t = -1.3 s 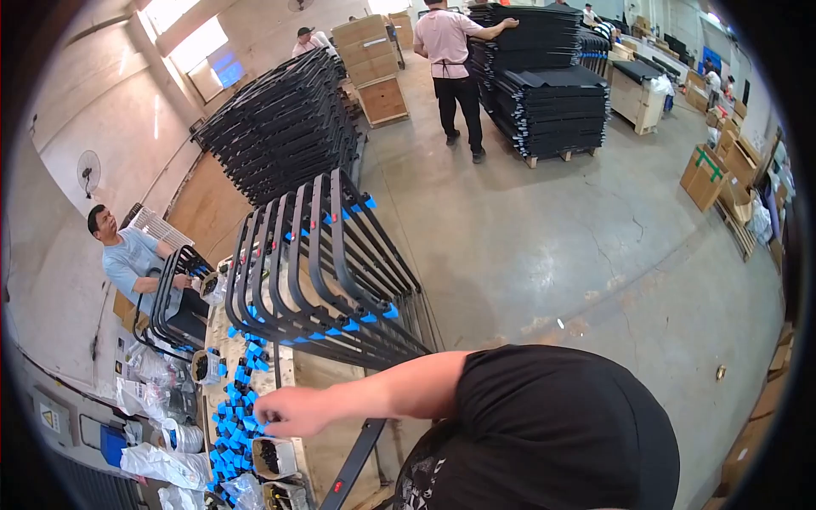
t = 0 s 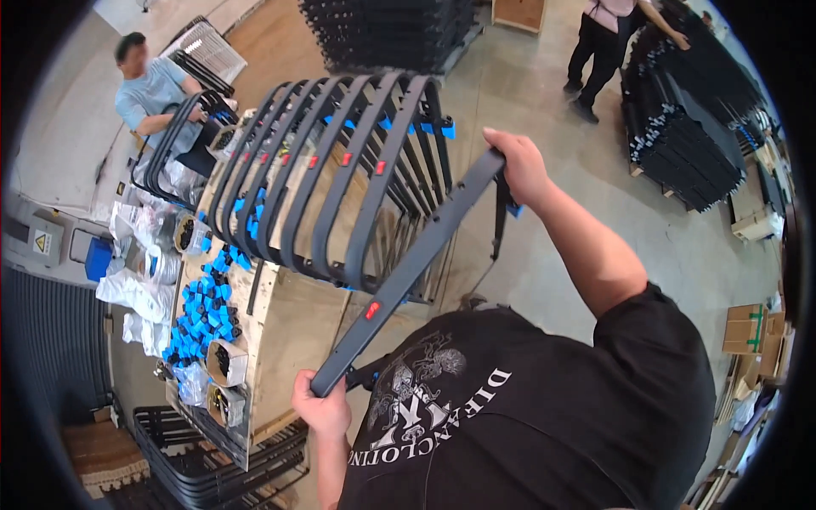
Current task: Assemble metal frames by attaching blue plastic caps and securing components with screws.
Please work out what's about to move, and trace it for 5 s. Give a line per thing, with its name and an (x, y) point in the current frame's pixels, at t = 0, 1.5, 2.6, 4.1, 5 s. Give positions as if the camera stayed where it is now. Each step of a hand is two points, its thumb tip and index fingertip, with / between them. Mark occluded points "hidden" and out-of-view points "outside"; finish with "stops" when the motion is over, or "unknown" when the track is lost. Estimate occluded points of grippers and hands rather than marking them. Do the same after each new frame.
black metal frame with red clip: (414, 261) (404, 197) stops
black metal frame: hidden hidden outside outside (228, 468)
left hand: (337, 371)/(325, 382) (430, 407)/(424, 410) (457, 498)/(455, 499) outside outside/(241, 509)
right hand: (489, 130)/(491, 157) (535, 288)/(534, 289) (277, 464)/(283, 464) outside (230, 418)/(222, 413)

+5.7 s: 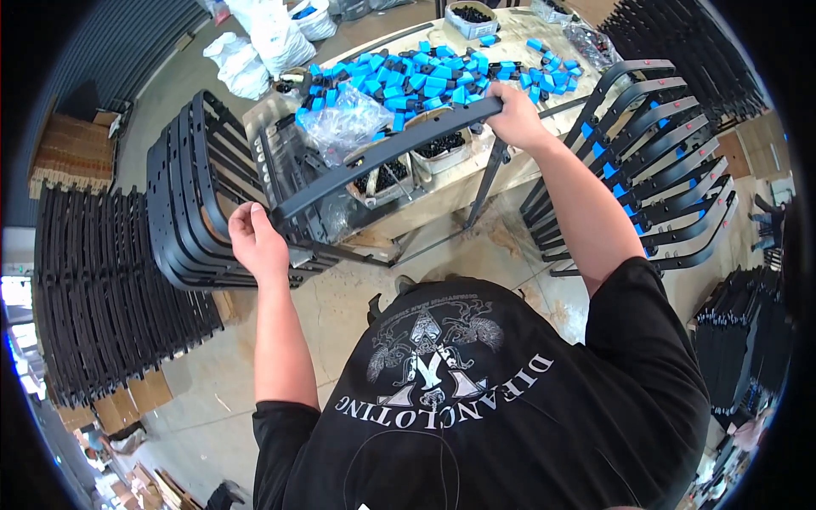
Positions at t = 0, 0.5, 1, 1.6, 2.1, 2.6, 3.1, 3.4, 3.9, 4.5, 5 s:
black metal frame: (386, 150) (398, 142) (416, 148) (409, 148) (412, 144) (411, 144) (397, 154) stops
handful of black screws: hidden hidden hidden (429, 132) (459, 153) (465, 168) (476, 193) (488, 204) (526, 226) (533, 229) (515, 213)
left hand: (255, 208)/(256, 205) (318, 175)/(310, 185) (308, 178)/(299, 187) (312, 175)/(303, 188) (312, 174)/(300, 188) (308, 177)/(298, 187) (380, 225)/(374, 223) (378, 176)/(363, 174) (384, 180)/(375, 172) (379, 172)/(376, 171) (365, 174)/(367, 175)
right hand: (490, 116)/(492, 102) (499, 240)/(506, 236) (428, 149)/(426, 135) (425, 147)/(425, 138) (450, 129)/(452, 136) (456, 153)/(461, 158) (458, 169)/(475, 190) (471, 183)/(480, 205) (520, 209)/(518, 219) (527, 217)/(526, 223) (508, 198)/(508, 206)

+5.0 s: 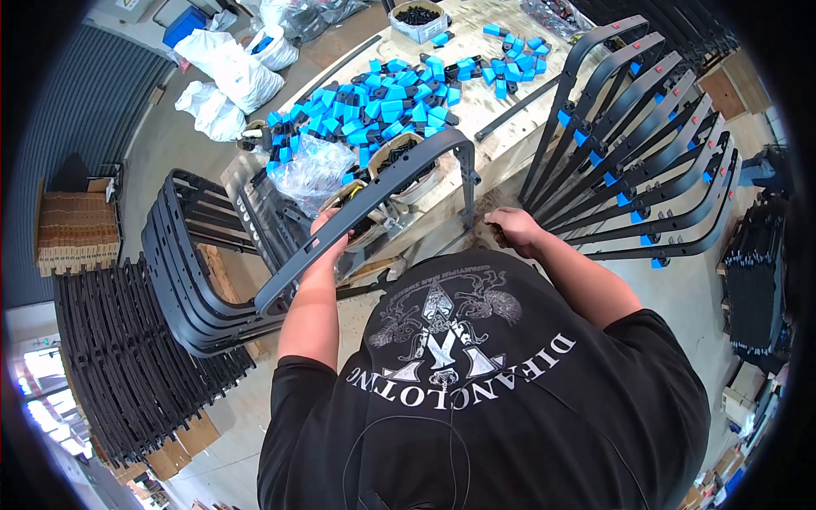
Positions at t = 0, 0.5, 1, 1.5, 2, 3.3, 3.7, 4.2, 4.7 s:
blue plastic cap: hidden hidden hidden hidden (365, 142) (484, 213) (490, 216) (486, 200) (479, 197)
handful of black screws: (496, 229) (438, 221) (459, 225) (508, 213) (557, 214) (506, 191) (498, 185) (490, 184) (489, 184)
left hand: (343, 218)/(346, 217) (396, 209)/(415, 207) (386, 215)/(393, 216) (391, 177)/(381, 171) (371, 145)/(359, 139) (486, 200)/(482, 197) (493, 206)/(491, 199) (486, 196)/(483, 186) (477, 197)/(477, 193)
right hand: (486, 215)/(488, 223) (439, 201)/(425, 216) (453, 215)/(440, 218) (501, 205)/(497, 205) (551, 207)/(547, 205) (503, 178)/(494, 178) (492, 172)/(483, 175) (480, 172)/(471, 177) (475, 169)/(481, 179)

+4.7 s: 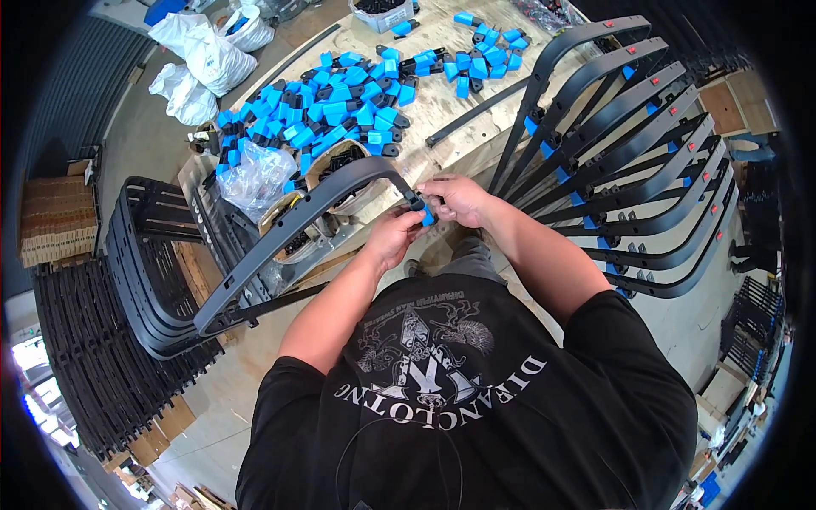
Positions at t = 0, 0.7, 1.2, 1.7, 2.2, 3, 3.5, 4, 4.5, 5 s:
blue plastic cap: (425, 214) (418, 207) (418, 207) (418, 207) (408, 208) (410, 207) stops
handful of black screws: (436, 201) (433, 231) (432, 231) (438, 237) hidden hidden hidden hidden hidden hidden
left hand: (422, 214)/(425, 208) (428, 247)/(423, 227) (421, 238)/(421, 229) (417, 230)/(415, 220) (396, 196)/(405, 212) (399, 202)/(405, 212) (401, 200)/(404, 211) (397, 205)/(394, 205) (398, 206)/(400, 205) (407, 208)/(401, 204)
right hand: (422, 185)/(427, 195) (442, 183)/(413, 216) (431, 198)/(413, 221) (421, 221)/(421, 230) (418, 202)/(424, 195) stops

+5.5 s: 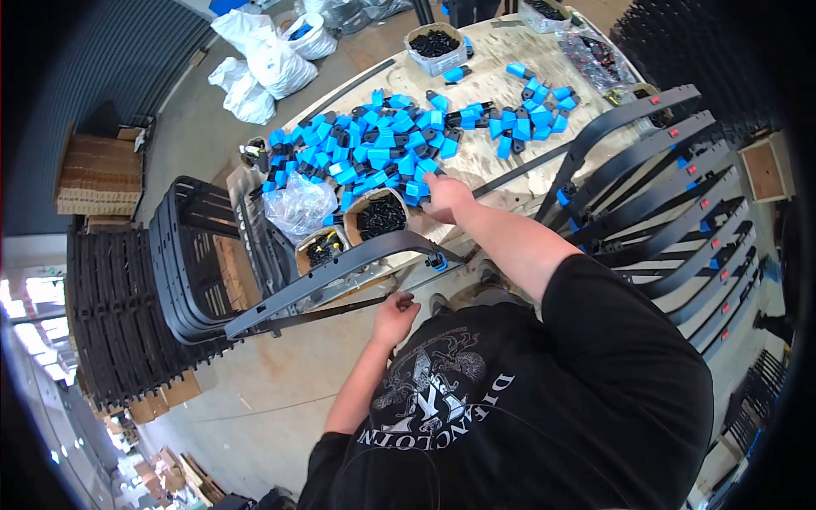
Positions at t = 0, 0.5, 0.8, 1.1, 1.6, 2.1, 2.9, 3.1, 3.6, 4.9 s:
blue plastic cap: (425, 186) (439, 186) (440, 279) (324, 374) (303, 380) (291, 365) (288, 338) (289, 336) (291, 339) (274, 346)
handful of black screws: hidden hidden hidden (339, 371) (323, 385) hidden hidden hidden hidden (305, 348)
left hand: (416, 304)/(410, 297) (396, 342)/(394, 340) (371, 336)/(371, 333) (320, 367)/(312, 355) (320, 391)/(319, 381) (302, 387)/(297, 382) (277, 329)/(281, 330) (274, 329)/(278, 329) (276, 331)/(281, 331) (294, 358)/(282, 346)
right hand: (428, 205)/(432, 185) (448, 177)/(445, 187) (441, 265)/(434, 270) (351, 342)/(323, 346) (317, 355)/(307, 363) (300, 352)/(297, 358) (292, 347)/(299, 324) (295, 344)/(300, 321) (294, 343)/(301, 324) (288, 324)/(294, 328)

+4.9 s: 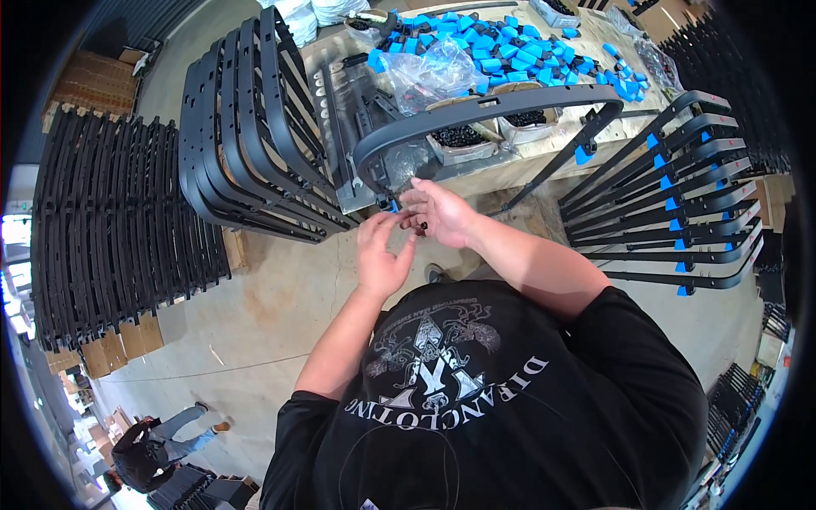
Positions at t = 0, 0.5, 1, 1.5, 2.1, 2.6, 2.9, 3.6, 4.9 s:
small silver wrench: (487, 133) (487, 133) (487, 133) (487, 133) (487, 133) (487, 133) (487, 133) hidden (520, 223)
left hand: (407, 237)/(397, 215) (413, 238)/(412, 227) (392, 226)/(393, 216) (379, 206)/(374, 213) (379, 207)/(373, 216) (378, 207)/(373, 215) (380, 207)/(373, 215) (380, 205)/(376, 216) (346, 205)/(350, 217)
right hand: (413, 185)/(403, 201) (414, 191)/(398, 207) (401, 219)/(398, 225) (394, 200)/(394, 198) (392, 179)/(397, 202) (394, 179)/(394, 206) (388, 192)/(390, 200) (488, 143)/(491, 126) (518, 239)/(518, 234)

